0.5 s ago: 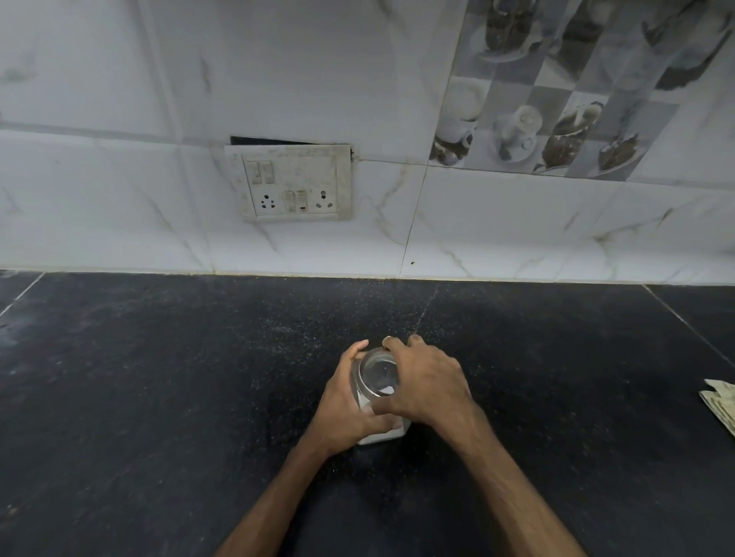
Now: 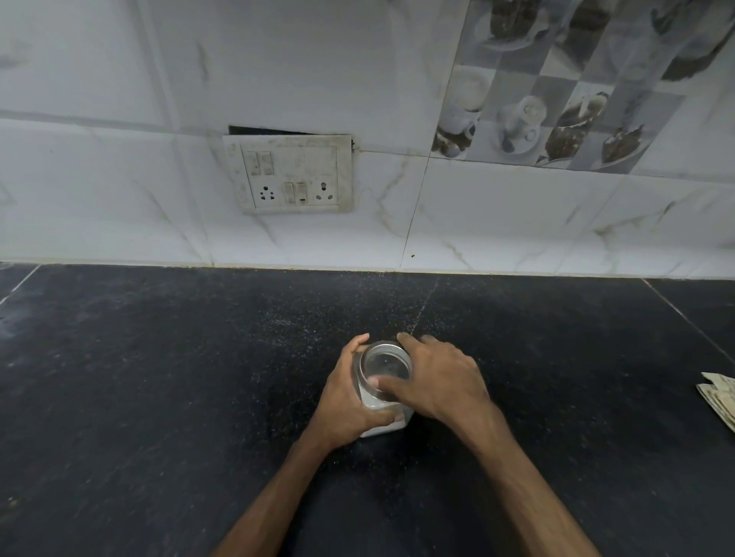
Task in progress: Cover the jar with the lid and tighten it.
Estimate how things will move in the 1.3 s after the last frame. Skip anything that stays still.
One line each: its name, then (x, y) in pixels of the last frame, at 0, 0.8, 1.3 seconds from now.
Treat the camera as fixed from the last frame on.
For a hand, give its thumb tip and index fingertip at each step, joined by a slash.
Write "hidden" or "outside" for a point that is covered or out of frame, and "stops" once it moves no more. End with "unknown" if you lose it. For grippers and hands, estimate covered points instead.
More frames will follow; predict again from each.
left hand: (402, 415)/(371, 339) (400, 417)/(370, 339) (388, 369)/(360, 326)
right hand: (374, 375)/(395, 328) (376, 401)/(371, 329) (354, 368)/(372, 336)

